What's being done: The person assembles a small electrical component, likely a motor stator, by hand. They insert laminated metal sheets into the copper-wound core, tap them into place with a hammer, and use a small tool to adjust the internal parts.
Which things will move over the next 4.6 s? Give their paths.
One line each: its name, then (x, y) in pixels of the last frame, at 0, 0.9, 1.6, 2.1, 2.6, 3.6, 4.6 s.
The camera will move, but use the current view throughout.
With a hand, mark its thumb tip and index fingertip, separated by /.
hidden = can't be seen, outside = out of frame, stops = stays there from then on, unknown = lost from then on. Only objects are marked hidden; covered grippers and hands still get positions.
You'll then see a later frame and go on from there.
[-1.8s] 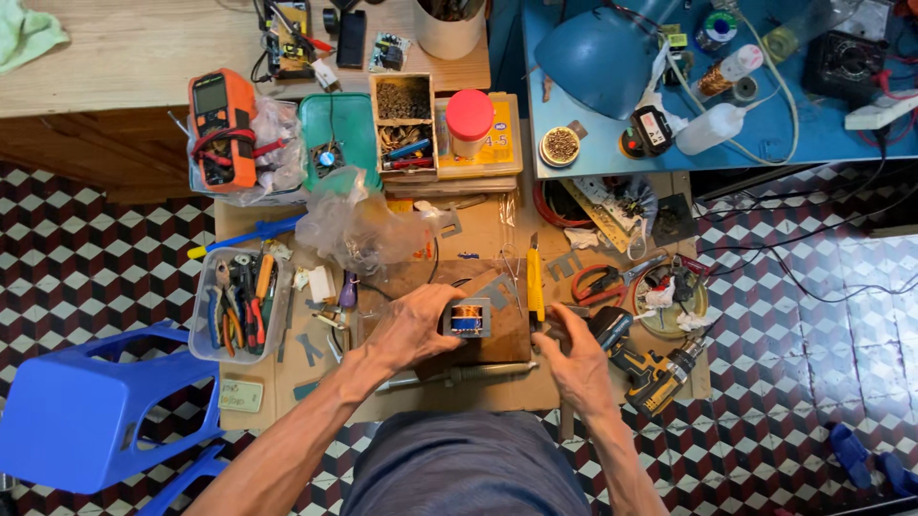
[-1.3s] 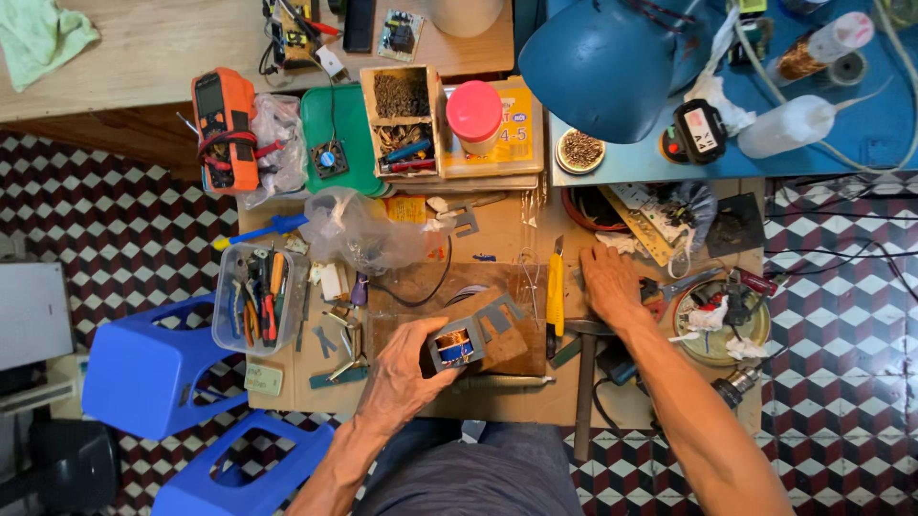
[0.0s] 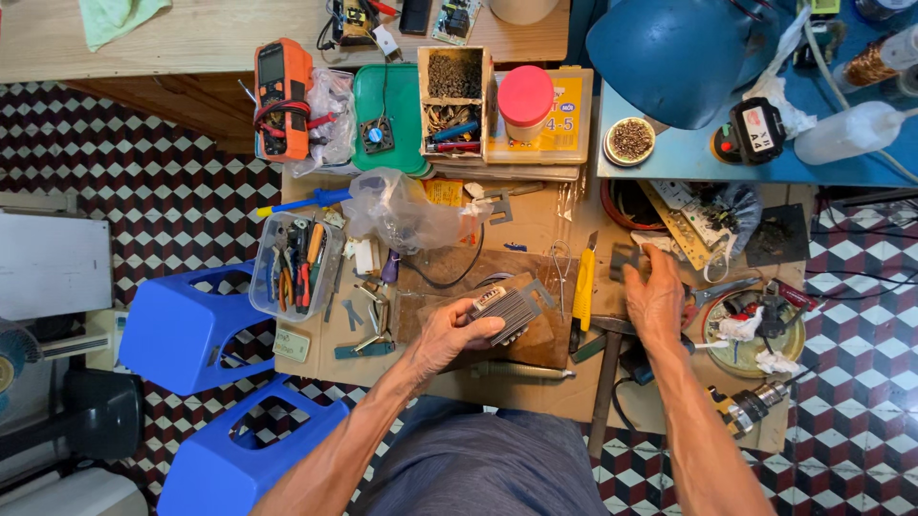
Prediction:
small transformer with copper coil: (503, 314) (483, 333) (490, 327) (485, 344) (499, 319) (498, 333) (511, 333)
hammer with dark handle: (610, 361) (610, 361) (610, 361) (610, 361) (610, 361) (617, 342) (577, 361)
E-shaped steel lamination: (538, 297) (538, 297) (537, 304) (564, 297) (627, 268) stops
left hand: (496, 321)/(500, 307) (457, 361)/(440, 288) (476, 352)/(454, 293) (457, 346)/(499, 325) (484, 349)/(504, 288) (494, 359)/(508, 311) (510, 356)/(496, 309)
right hand: (630, 265)/(645, 249) (574, 302)/(571, 304) (554, 299)/(552, 306) (594, 294)/(586, 295) (593, 341)/(584, 332) (605, 383)/(630, 375) (548, 392)/(580, 374)

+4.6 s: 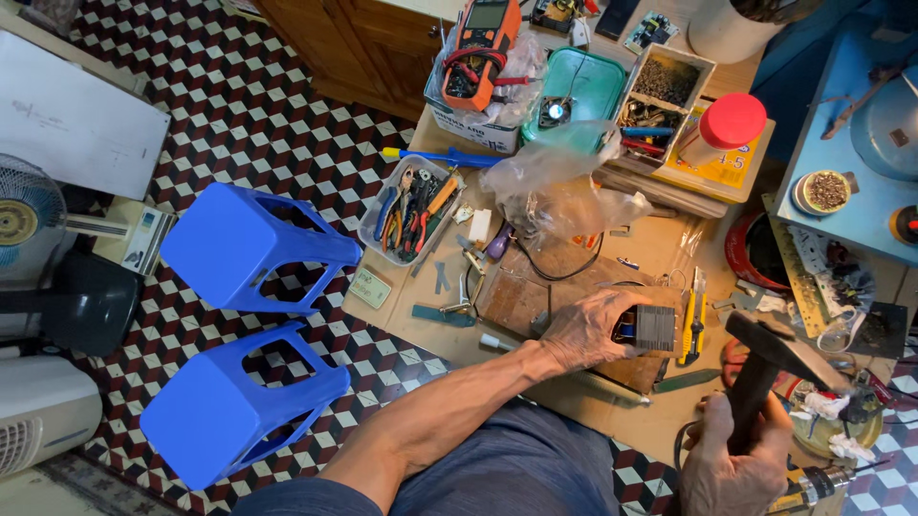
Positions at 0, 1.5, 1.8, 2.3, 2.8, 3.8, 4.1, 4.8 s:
small transformer with copper coil: (650, 328) (666, 328) (672, 327) (675, 326) (672, 325) (657, 321) (647, 319) (645, 322)
hammer with dark handle: (763, 365) (712, 336) (724, 352) (707, 337) (753, 335) (774, 449) (754, 435) (745, 429)
thin metal tool with loop handle: (709, 301) (709, 301) (709, 301) (709, 301) (709, 301) (709, 301) (709, 301) (677, 294)
left hand: (644, 350)/(646, 300) (681, 355)/(684, 301) (681, 354)/(681, 301) (670, 347)/(679, 301) (686, 351)/(678, 298) (658, 348)/(658, 295) (653, 347)/(649, 294) (648, 351)/(643, 296)
right hand: (712, 388)/(740, 384) (691, 363)/(725, 333) (691, 390)/(722, 360) (666, 379)/(694, 351) (696, 388)/(725, 361) (701, 451)/(719, 438) (678, 438)/(699, 426) (655, 312)/(666, 316)

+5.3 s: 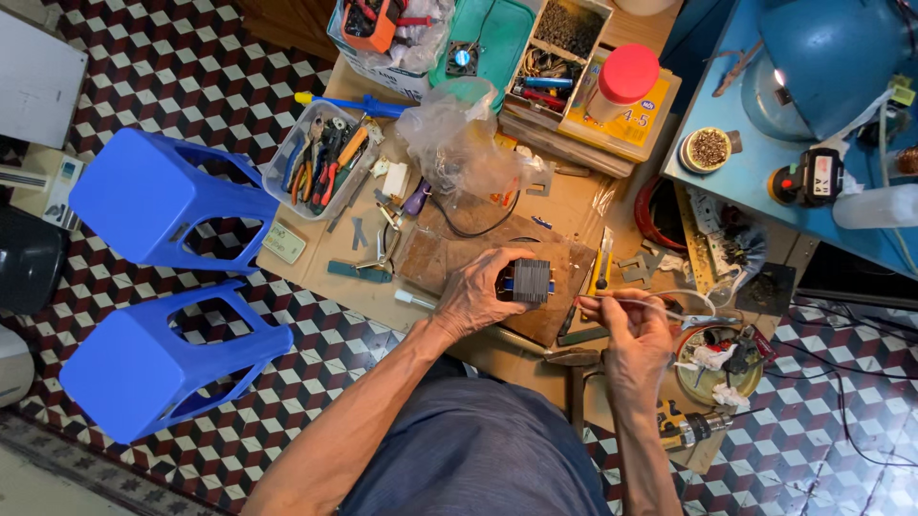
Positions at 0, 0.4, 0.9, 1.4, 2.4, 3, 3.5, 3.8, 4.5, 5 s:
thin metal tool with loop handle: (663, 302) (566, 335) (564, 344) (561, 343) (538, 345) (526, 340) (539, 355) (553, 357) (562, 339) (549, 327)
left hand: (527, 310)/(529, 255) (536, 301)/(529, 255) (532, 289)/(529, 257) (533, 283)/(529, 258) (531, 276)/(526, 254) (529, 276)/(524, 258) (530, 278)/(526, 253) (538, 307)/(530, 254) (537, 306)/(529, 255) (532, 279)/(526, 256)
right hand: (612, 299)/(614, 293) (542, 292)/(555, 290) (545, 299)/(558, 296) (543, 300)/(554, 299) (535, 300)/(532, 281) (531, 302)/(527, 279) (535, 303)/(533, 283) (543, 302)/(543, 288) (540, 297)/(541, 282) (538, 297)/(535, 278)

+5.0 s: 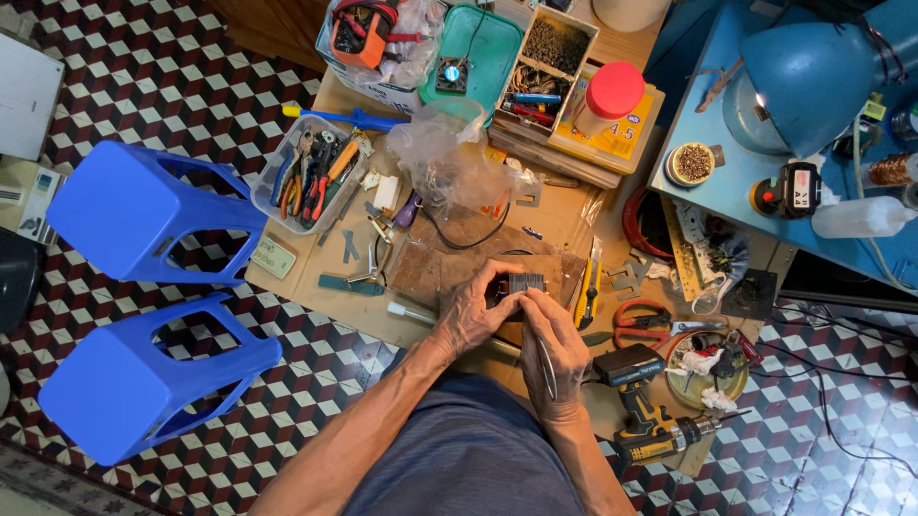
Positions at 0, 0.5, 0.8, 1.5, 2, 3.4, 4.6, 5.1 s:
small transformer with copper coil: (521, 288) (519, 290) (523, 299) (532, 301) (521, 281) (543, 292) stops
thin metal tool with loop handle: (546, 364) (543, 364) (598, 365) (637, 377) (625, 367) (630, 366) (619, 362) (618, 363)
left hand: (521, 294)/(515, 270) (520, 288)/(516, 275) (529, 326)/(519, 273) (526, 316)/(528, 273) (504, 300)/(518, 269) (533, 314)/(544, 265) (538, 321)/(548, 262) (539, 320)/(546, 262)
right hand: (528, 313)/(525, 295) (527, 313)/(523, 293) (566, 313)/(569, 298) (603, 328)/(601, 314) (596, 332)/(594, 315) (603, 314)/(606, 298) (581, 314)/(584, 295) (579, 315)/(582, 297)

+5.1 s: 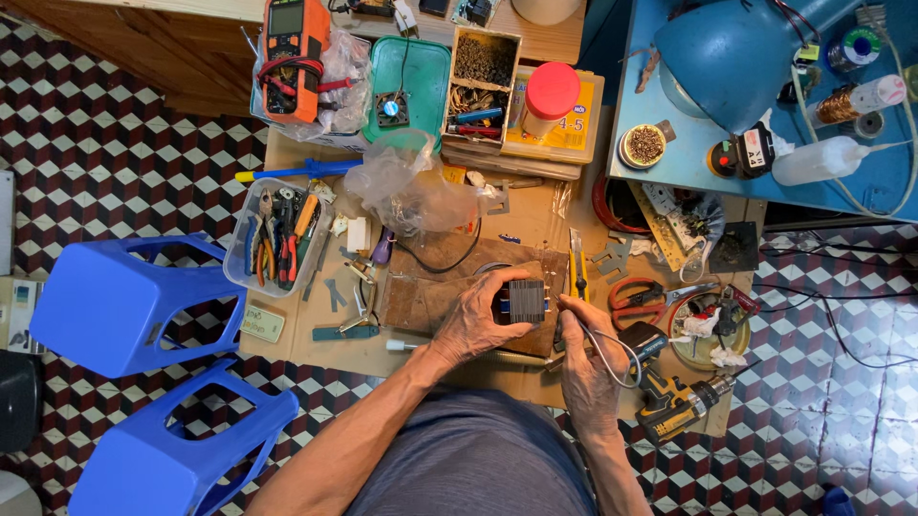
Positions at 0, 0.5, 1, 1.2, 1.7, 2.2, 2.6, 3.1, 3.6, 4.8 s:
small transformer with copper coil: (524, 301) (523, 302) (523, 299) (523, 300) (536, 303) (530, 289) (491, 304) (471, 315) (488, 315) (483, 312)
thin metal tool with loop handle: (612, 354) (614, 353) (614, 355) (614, 355) (617, 301) (570, 331) stops
E-shaped steel lamination: (610, 258) (610, 258) (610, 258) (610, 258) (610, 258) (610, 258) (606, 256) (611, 279) (629, 322) (563, 310)
left hand: (530, 328)/(523, 272) (528, 328)/(523, 272) (524, 329)/(523, 271) (523, 329)/(522, 270) (532, 328)/(546, 270) (535, 311)/(524, 260) (504, 326)/(474, 282) (481, 341)/(451, 283) (462, 342)/(511, 279) (481, 339)/(482, 283)
right hand: (565, 319)/(564, 300) (568, 319)/(567, 301) (568, 319)/(566, 300) (568, 320)/(566, 301) (593, 319)/(583, 334) (618, 295)/(621, 294) (599, 273)/(620, 268) (612, 287)/(613, 289) (634, 338)/(623, 323) (572, 315)/(568, 307)

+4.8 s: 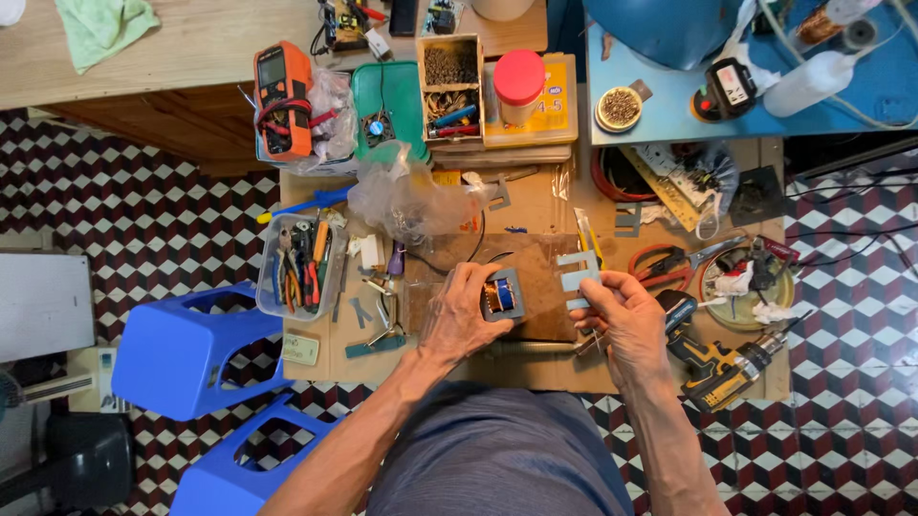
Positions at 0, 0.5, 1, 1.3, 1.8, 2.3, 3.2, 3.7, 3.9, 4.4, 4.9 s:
E-shaped steel lamination: (578, 280) (529, 292) (527, 288) (529, 287) (530, 284) (529, 282) (529, 287) (530, 291) (532, 291) (532, 285) (527, 290)
right hand: (590, 283)/(587, 277) (538, 300)/(539, 298) (531, 295)/(530, 294) (533, 295)/(534, 297) (533, 292)/(528, 297) (534, 293)/(531, 299) (528, 300)/(527, 312) (529, 303)/(526, 311) (532, 301)/(527, 311) (533, 297)/(536, 304) (526, 299)/(530, 317)

